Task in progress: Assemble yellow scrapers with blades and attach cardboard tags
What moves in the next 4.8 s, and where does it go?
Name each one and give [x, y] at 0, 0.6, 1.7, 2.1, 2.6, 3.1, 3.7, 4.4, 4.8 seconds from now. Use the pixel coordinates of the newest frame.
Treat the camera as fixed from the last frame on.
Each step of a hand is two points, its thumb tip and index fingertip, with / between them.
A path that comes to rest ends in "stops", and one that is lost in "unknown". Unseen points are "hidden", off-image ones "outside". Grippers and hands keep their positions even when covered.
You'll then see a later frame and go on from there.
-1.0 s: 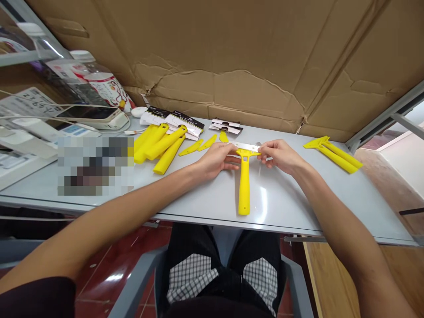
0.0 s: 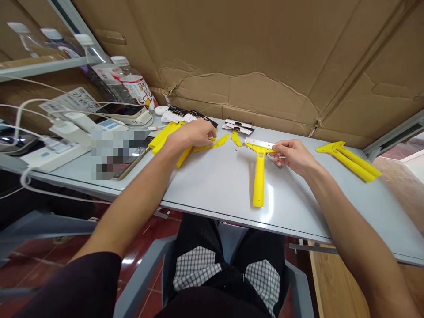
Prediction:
yellow scraper handle: [259, 173] [260, 173] [259, 178] [258, 179] [257, 181] stops
metal scraper blade: [260, 144] [260, 144] [256, 148] [255, 148] [252, 149] [252, 151] [254, 154] [257, 152] [259, 152]
yellow scraper cover plate: [203, 147] [204, 149] [240, 124] [239, 122] [244, 134] [243, 135] [250, 147] [253, 153] [254, 155]
left hand: [211, 145]/[214, 141] [208, 154]/[214, 144] [237, 127]/[242, 116] [238, 127]/[242, 116] [243, 135]/[249, 127] [244, 136]/[247, 128] [252, 145]/[251, 138] [255, 147]/[252, 146] [257, 149]/[252, 147]
right hand: [272, 149]/[272, 152] [268, 149]/[271, 153] [265, 152]/[268, 155] [265, 153]/[266, 155] [260, 155]/[265, 157] stops

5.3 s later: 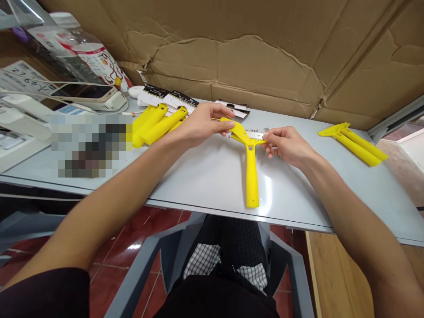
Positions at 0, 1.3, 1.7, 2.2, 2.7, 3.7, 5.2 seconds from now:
yellow scraper cover plate: [237, 130] [249, 132] [248, 129] [253, 131] stops
left hand: [238, 127]/[234, 119] [246, 127]/[240, 123] [241, 123]/[239, 113] [241, 124]/[240, 122] [242, 125]/[240, 123] [241, 130]/[236, 118] [242, 131]/[244, 134]
right hand: [258, 137]/[263, 143] [260, 136]/[262, 142] [263, 133]/[264, 138] [264, 134]/[265, 137] [268, 134]/[266, 138] [265, 124]/[266, 135] [260, 135]/[265, 139]

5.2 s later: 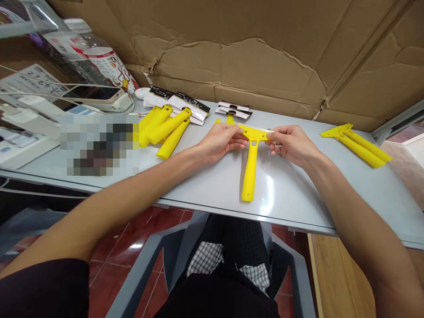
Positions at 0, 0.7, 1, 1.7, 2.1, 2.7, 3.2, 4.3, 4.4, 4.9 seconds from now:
yellow scraper handle: [251, 165] [263, 159] [267, 157] [264, 165] [261, 167] [261, 167] [257, 167] [249, 161] [246, 160] [245, 162]
yellow scraper cover plate: [254, 133] [264, 128] [269, 126] [260, 135] [259, 138] [258, 137] [256, 136] [255, 132] stops
left hand: [244, 132]/[246, 135] [238, 138]/[243, 136] [251, 149]/[258, 143] [236, 138]/[242, 139] [244, 132]/[248, 129] [244, 132]/[244, 129] [248, 134]/[245, 129] [246, 128]/[248, 134] [245, 127]/[248, 132] [245, 131]/[246, 136]
right hand: [262, 136]/[267, 140] [275, 131]/[279, 134] [278, 130]/[283, 132] [269, 135]/[275, 138] [266, 138]/[271, 140] [265, 139]/[270, 141] [263, 137]/[268, 141] [264, 135]/[267, 139] [264, 136]/[267, 139] [263, 138]/[265, 142]

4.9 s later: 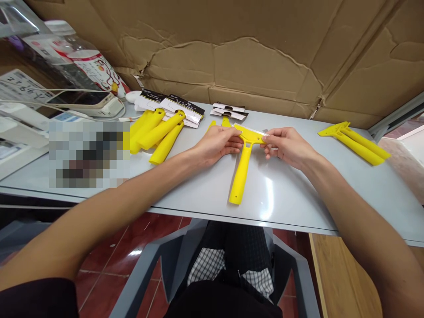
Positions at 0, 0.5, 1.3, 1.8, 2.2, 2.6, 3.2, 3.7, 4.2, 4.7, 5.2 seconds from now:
yellow scraper handle: [242, 165] [237, 168] [227, 156] [225, 156] [217, 149] [222, 156] [222, 155] [223, 157] [223, 160] [225, 162] [221, 157]
yellow scraper cover plate: [250, 135] [248, 137] [250, 134] [248, 134] [241, 115] [246, 129] [244, 128] [244, 127] [243, 128] [245, 130] [236, 124]
small metal screw: hidden hidden hidden hidden hidden hidden hidden [265, 131] [255, 137] [255, 139] [246, 129]
left hand: [242, 133]/[243, 138] [240, 134]/[240, 139] [244, 151]/[248, 128] [240, 152]/[246, 134] [244, 137]/[236, 134] [243, 149]/[234, 147] [243, 146]/[235, 142] [244, 145]/[236, 142] [247, 150]/[240, 143] [248, 152]/[241, 147] [241, 140]/[233, 138]
right hand: [260, 139]/[263, 143] [257, 140]/[259, 144] [258, 139]/[260, 142] [251, 133]/[255, 142] [278, 119]/[280, 126] [275, 133]/[270, 136] [265, 141]/[261, 142] [269, 130]/[265, 133] [257, 136]/[257, 139] [260, 137]/[258, 141] [284, 135]/[287, 131]

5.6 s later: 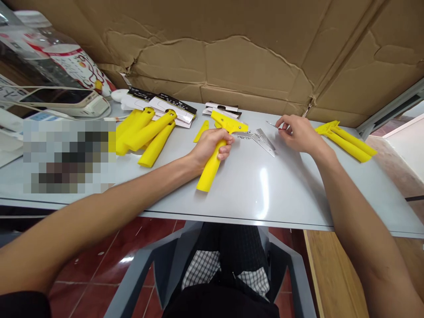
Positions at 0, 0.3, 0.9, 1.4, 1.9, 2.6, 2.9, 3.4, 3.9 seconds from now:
small screwdriver with clear handle: [284, 129] [274, 134] [271, 135] [271, 135] [270, 133] [266, 135] [265, 134] [266, 129] [266, 127]
left hand: [235, 139]/[226, 137] [235, 140]/[227, 138] [238, 143]/[232, 140] [238, 143]/[232, 140] [238, 142]/[232, 140] [239, 148]/[233, 145] [238, 145]/[232, 142] stops
right hand: [280, 133]/[275, 129] [268, 134]/[257, 133] [264, 137]/[256, 135] [264, 133]/[259, 137] [265, 134]/[261, 137] [271, 137]/[261, 146] [268, 134]/[258, 138] [262, 130]/[264, 126] [268, 131]/[267, 126]

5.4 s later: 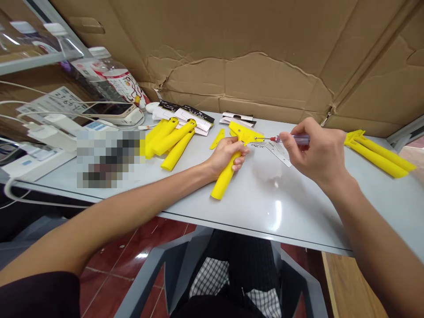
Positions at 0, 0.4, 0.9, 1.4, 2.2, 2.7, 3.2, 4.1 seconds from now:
right hand: [280, 135]/[292, 138] [285, 134]/[292, 139] [286, 133]/[296, 135] [285, 142]/[293, 138] [283, 136]/[293, 134] [284, 142]/[290, 135] [287, 142]/[294, 138] [283, 144]/[280, 140]

